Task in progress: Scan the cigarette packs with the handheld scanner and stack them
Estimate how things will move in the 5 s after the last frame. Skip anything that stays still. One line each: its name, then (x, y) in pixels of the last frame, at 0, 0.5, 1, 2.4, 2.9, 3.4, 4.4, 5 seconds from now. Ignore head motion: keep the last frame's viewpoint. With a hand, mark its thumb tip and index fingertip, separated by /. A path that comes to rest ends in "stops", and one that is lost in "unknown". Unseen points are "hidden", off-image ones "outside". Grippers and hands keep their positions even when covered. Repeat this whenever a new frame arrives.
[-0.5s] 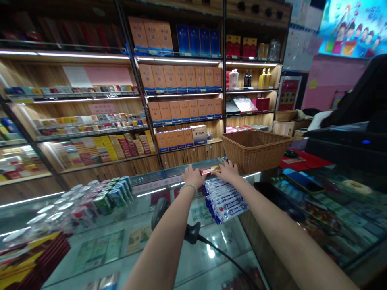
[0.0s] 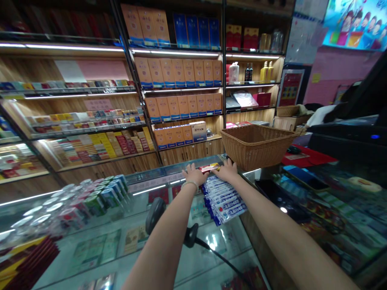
red and yellow pack: (210, 168) (208, 167) (191, 152) (73, 239) (74, 254) (34, 285) outside outside
left hand: (208, 173)/(201, 172) (204, 169)/(199, 171) (188, 158)/(184, 154) (124, 218)/(118, 205) (127, 223)/(122, 208) (142, 231)/(127, 203) (141, 236)/(131, 212) (142, 241)/(124, 205)
right hand: (211, 168)/(219, 166) (213, 166)/(216, 167) (206, 155)/(207, 153) (158, 205)/(163, 200) (161, 204)/(164, 207) (152, 212)/(157, 217) (156, 228)/(148, 197) (152, 229)/(149, 203)

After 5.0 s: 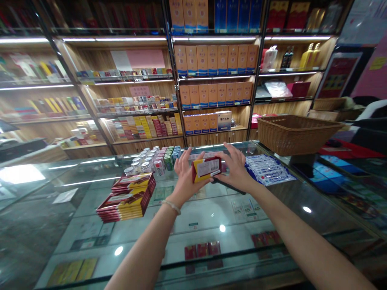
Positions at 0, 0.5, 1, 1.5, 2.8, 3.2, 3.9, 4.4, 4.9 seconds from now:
red and yellow pack: (207, 168) (209, 163) (205, 163) (201, 162) (191, 156) stops
black handheld barcode scanner: (227, 184) (227, 184) (227, 184) (222, 176) (221, 164) (213, 172) (211, 170) (217, 169) (218, 174)
left hand: (212, 179)/(201, 154) (205, 174)/(198, 153) (200, 172)/(194, 156) (197, 172)/(191, 156) (190, 166)/(179, 153) stops
right hand: (216, 174)/(214, 157) (219, 169)/(217, 155) (217, 170)/(221, 147) (212, 187)/(222, 164) (214, 171)/(218, 168) (210, 181)/(212, 175) (211, 178)/(211, 168) (219, 176)/(222, 165) (217, 181)/(219, 172)

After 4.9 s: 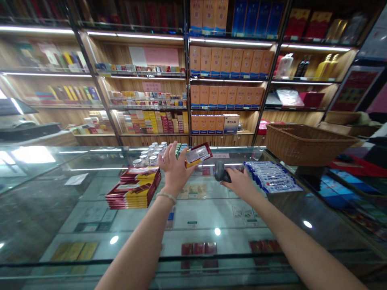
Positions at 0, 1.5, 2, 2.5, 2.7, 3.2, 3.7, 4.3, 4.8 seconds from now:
red and yellow pack: (198, 155) (214, 163) (215, 163) (220, 169) (218, 168) (216, 164) (218, 164) (219, 164) (216, 162)
black handheld barcode scanner: (225, 174) (229, 183) stops
left hand: (197, 164)/(188, 150) (208, 173)/(202, 151) (214, 168)/(209, 162) (222, 174)/(217, 168) (221, 172)/(216, 171) (209, 162)/(208, 168) (206, 161)/(206, 167) (208, 173)/(207, 153) (202, 170)/(205, 152)
right hand: (222, 181)/(224, 173) (225, 173)/(227, 157) (221, 173)/(226, 158) (218, 176)/(220, 161) (218, 176)/(217, 161) (215, 174)/(219, 153) (225, 171)/(227, 156) stops

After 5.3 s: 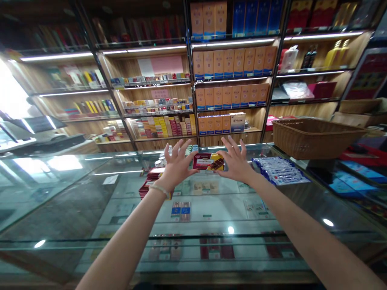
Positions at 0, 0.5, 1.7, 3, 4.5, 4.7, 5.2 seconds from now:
red and yellow pack: (209, 162) (169, 170) (156, 181) (165, 174) stops
left hand: (195, 172)/(197, 153) (157, 180)/(160, 162) (147, 197)/(151, 179) (178, 184)/(177, 163) (227, 160)/(219, 147) (235, 163)/(228, 149) (262, 164)/(255, 148)
right hand: (216, 169)/(218, 155) (178, 178)/(181, 163) (166, 193)/(168, 180) (189, 180)/(187, 162) (238, 161)/(239, 147) (244, 158)/(244, 143) (273, 158)/(273, 142)

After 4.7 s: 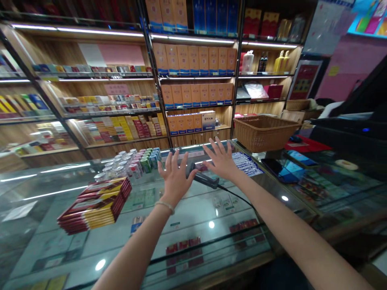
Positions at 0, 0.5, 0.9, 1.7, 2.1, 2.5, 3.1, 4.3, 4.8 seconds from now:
slim blue and white packet: (253, 172) (253, 172) (253, 172) (253, 172) (246, 171) (247, 171) (244, 167) (181, 168) (184, 170)
left hand: (194, 168)/(186, 154) (220, 166)/(213, 150) (236, 171)/(230, 156) (238, 174)/(236, 166) (237, 176)/(235, 171) (236, 175)/(235, 174) (231, 170)/(232, 171) (168, 171)/(168, 171) (179, 176)/(181, 166)
right hand: (203, 161)/(203, 146) (231, 158)/(230, 143) (247, 164)/(244, 151) (257, 167)/(254, 156) (257, 170)/(253, 160) (257, 171)/(254, 167) (256, 167)/(255, 166) (196, 164)/(197, 168) (192, 166)/(195, 170)

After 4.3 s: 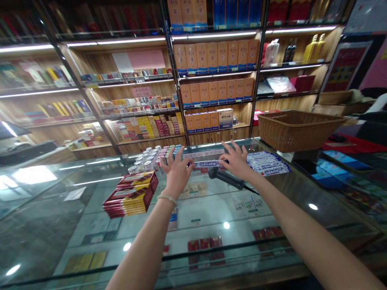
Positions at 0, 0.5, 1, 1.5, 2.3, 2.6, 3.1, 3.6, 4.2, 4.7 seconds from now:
slim blue and white packet: (206, 164) (211, 165) (209, 166) (203, 167) (204, 167) (207, 163) (204, 155) (210, 164) (211, 163) (205, 162)
left hand: (193, 165)/(192, 165) (203, 171)/(205, 161) (202, 170)/(204, 165) (204, 168)/(203, 163) (211, 170)/(205, 164) (208, 167)/(204, 165) (197, 161)/(199, 162) (200, 166)/(204, 166) (201, 169)/(202, 163) (195, 168)/(196, 164)
right hand: (220, 160)/(221, 164) (216, 162)/(218, 166) (212, 163)/(216, 167) (217, 157)/(207, 162) (212, 168)/(212, 163) (209, 168)/(212, 164) (213, 163)/(216, 148) (216, 160)/(217, 163) (220, 159)/(220, 160) (215, 181)/(223, 161)

